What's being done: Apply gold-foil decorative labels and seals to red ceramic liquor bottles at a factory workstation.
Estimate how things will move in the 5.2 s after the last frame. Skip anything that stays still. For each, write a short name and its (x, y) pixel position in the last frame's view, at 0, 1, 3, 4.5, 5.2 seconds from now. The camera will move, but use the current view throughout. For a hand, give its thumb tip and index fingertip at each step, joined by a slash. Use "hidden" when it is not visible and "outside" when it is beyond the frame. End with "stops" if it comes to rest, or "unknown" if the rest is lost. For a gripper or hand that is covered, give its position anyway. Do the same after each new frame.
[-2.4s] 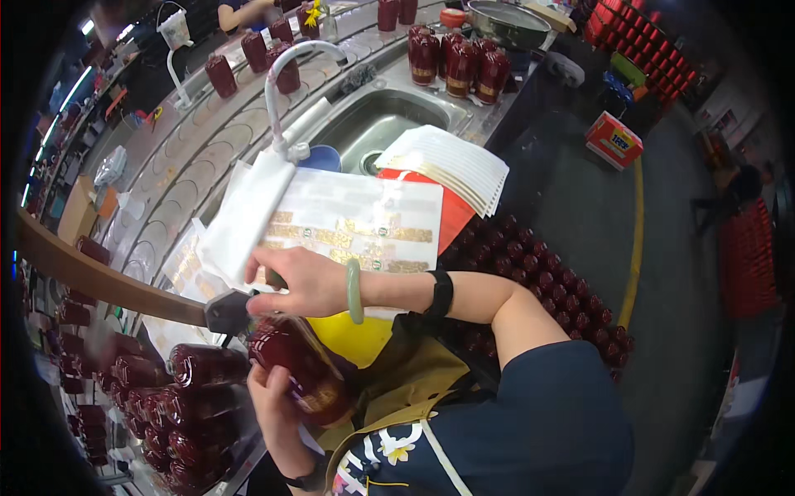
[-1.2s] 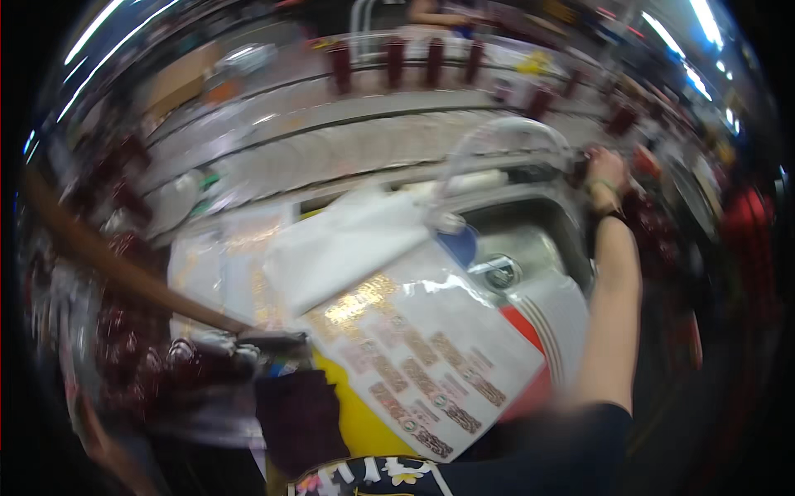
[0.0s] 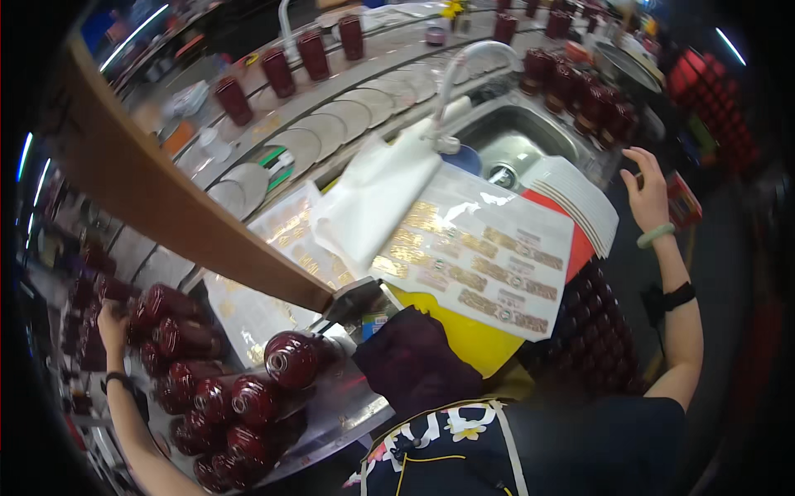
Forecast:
red ceramic liquor bottle: (97, 340) (186, 465) (389, 349) stops
white curved sheet of gold strips: (578, 198) (578, 198) (578, 198) (573, 194) (555, 258)
right hand: (627, 175)/(627, 156) (431, 392)/(400, 346) (553, 306)/(550, 305) (602, 231)/(603, 227) (561, 303)/(560, 289)

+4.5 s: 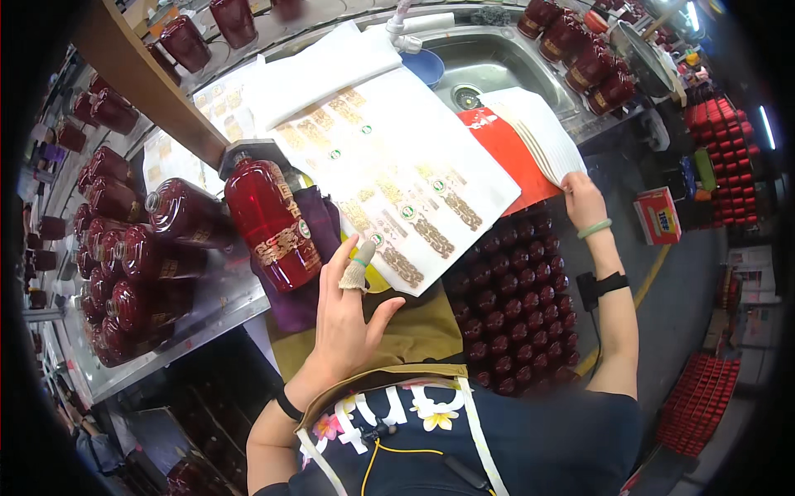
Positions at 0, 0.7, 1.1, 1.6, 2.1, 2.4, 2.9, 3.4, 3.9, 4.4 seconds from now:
white curved sheet of gold strips: (540, 131) (492, 176) (490, 183) (452, 185) stops
thin gold foil strip: hidden hidden hidden (468, 173) (305, 282) (313, 277) stops
left hand: (397, 299)/(366, 243) (387, 309)/(358, 257) (341, 325)/(309, 288) (315, 277)/(251, 247) (294, 299)/(254, 247) (298, 280)/(258, 246) (295, 280)/(256, 247) (295, 281)/(257, 248) (296, 281)/(254, 249) (301, 289)/(292, 287)
right hand: (566, 186)/(567, 181) (493, 238)/(496, 222) (462, 132)/(471, 106) (446, 118)/(442, 117) (316, 276)/(325, 274) (323, 270)/(335, 265) stops

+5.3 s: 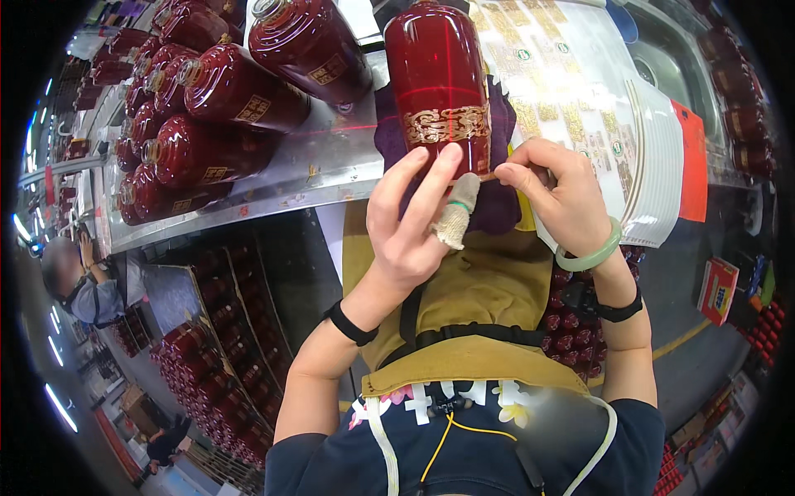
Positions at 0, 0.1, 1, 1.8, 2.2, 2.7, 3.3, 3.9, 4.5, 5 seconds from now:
thin gold foil strip: (486, 177) (486, 178) (479, 178) (467, 181) (476, 179) (467, 182) (462, 182) (457, 182) (460, 181) (465, 181)
left hand: (455, 193)/(452, 188) (457, 193)/(454, 188) (441, 180)/(443, 176) (430, 175)/(426, 164) (438, 185)/(452, 176) (421, 186)/(426, 178) (421, 180)/(421, 170) (424, 177)/(424, 164) (427, 175)/(421, 165) (430, 186)/(441, 173)
right hand: (499, 170)/(511, 172) (498, 170)/(510, 172) (502, 174)/(514, 174) (502, 174)/(510, 174) (498, 173)/(510, 173) (499, 178)/(510, 175) (497, 177)/(507, 177) (496, 179)/(507, 176) (491, 175)/(503, 173) (483, 178)/(498, 173)

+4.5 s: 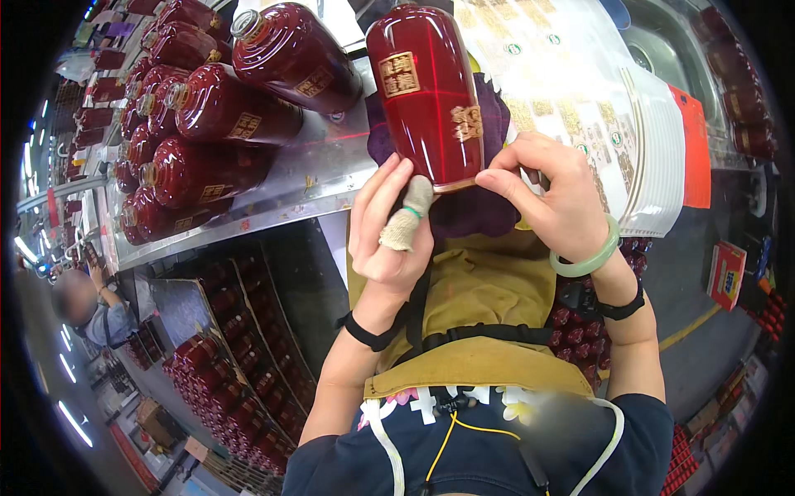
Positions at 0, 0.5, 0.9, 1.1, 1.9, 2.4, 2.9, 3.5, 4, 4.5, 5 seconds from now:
red ceramic liquor bottle: (426, 95) (426, 95) (425, 97) (424, 96) (429, 90) (437, 99) (435, 99) (432, 96) (485, 125) (731, 211) (746, 139)
thin gold foil strip: (455, 185) (460, 184) (459, 184) (453, 186) (442, 184) (436, 185) (430, 185) (440, 182) (439, 214) hidden hidden
small dark scraper card: (535, 177) (533, 180) (535, 172) (520, 174) (475, 210) (485, 207) (480, 206) (497, 197) (591, 95) hidden hidden
left hand: (422, 180)/(415, 170) (425, 191)/(434, 178) (416, 190)/(423, 180) (419, 191)/(430, 179) (423, 175)/(421, 146) (417, 178)/(394, 139) (413, 179)/(383, 137) (410, 187)/(385, 139) (425, 68)/(428, 67) (610, 239)/(620, 96) (497, 167)/(511, 105)
right hand: (486, 177)/(499, 174) (478, 180)/(494, 174) (482, 169)/(497, 175) (465, 173)/(477, 171) (475, 179)/(477, 169) (489, 169)/(487, 162) (485, 171)/(483, 162) (504, 163)/(505, 157) (549, 77)/(547, 70) (722, 168)/(716, 160) (763, 136)/(763, 143)

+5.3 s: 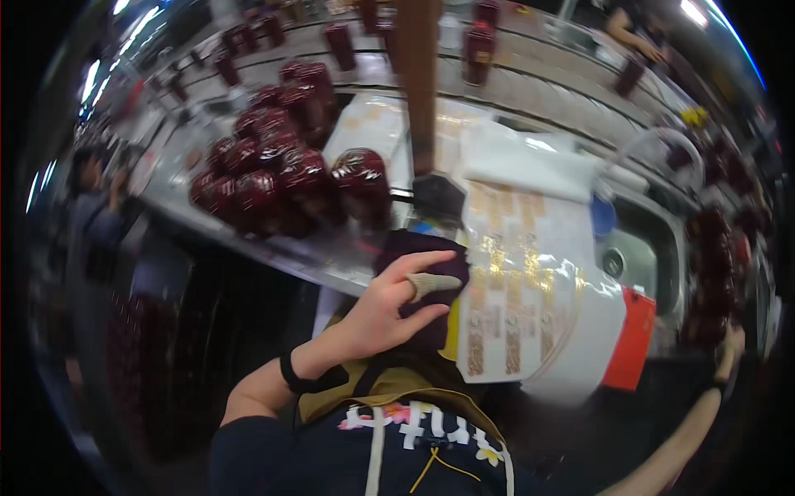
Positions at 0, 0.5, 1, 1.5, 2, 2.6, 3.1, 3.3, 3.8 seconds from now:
red ceramic liquor bottle: (708, 327) (718, 278) (706, 331) stops
red ceramic liquor bottle: (205, 190) (205, 190) (201, 200) (281, 273) (429, 249) stops
thin gold foil strip: hidden hidden hidden hidden hidden (570, 339) (588, 323) (571, 330) (461, 300)
small dark scraper card: hidden hidden (630, 299) (396, 344) (451, 300) hidden hidden hidden (492, 328)
left hand: (440, 314)/(456, 284) (206, 210)/(179, 184) (226, 215)/(216, 200) (249, 273)/(323, 241) (406, 226)/(422, 240) (399, 272)/(394, 234) (409, 300)/(395, 243) (410, 300)/(395, 243) (403, 305)/(399, 264)
right hand: (727, 320)/(731, 324) (703, 288)/(712, 282) (617, 286)/(626, 269) (361, 357)/(390, 281) (395, 309)/(465, 239) (589, 294)/(606, 285) (621, 258)/(622, 261) (592, 272)/(589, 270) (470, 308)/(473, 312)

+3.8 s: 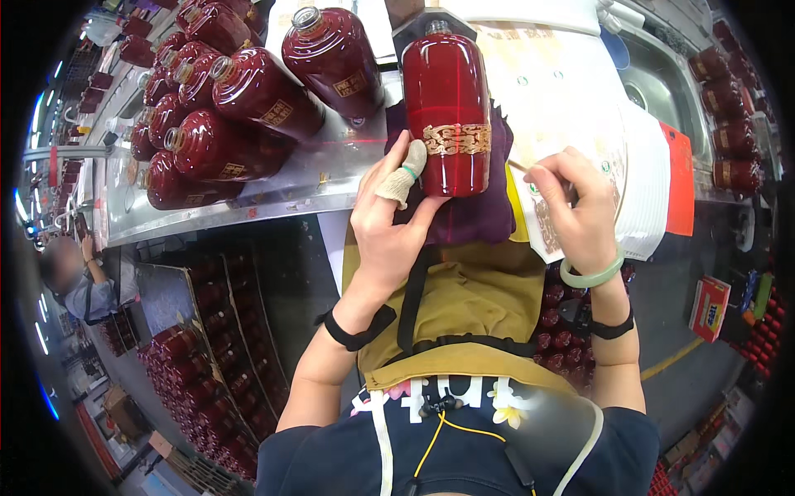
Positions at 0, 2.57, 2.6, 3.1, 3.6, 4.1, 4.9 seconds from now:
thin gold foil strip: (518, 166) (458, 194) (459, 195) (475, 193) (482, 191) (470, 194) (479, 193)
small dark scraper card: (569, 192) (527, 206) (527, 206) (547, 199) (540, 198) (550, 195) (548, 196)
left hand: (440, 197)/(418, 145) (437, 203)/(407, 165) (441, 207)/(418, 175) (445, 198)/(437, 190) (454, 198)/(446, 192) (424, 193)/(422, 181) (434, 196)/(443, 188)
right hand: (533, 173)/(537, 178) (479, 189)/(496, 194) (479, 189)/(496, 193) (503, 197)/(513, 197) (498, 194)/(508, 197) (504, 192)/(514, 194) (504, 190)/(516, 190)

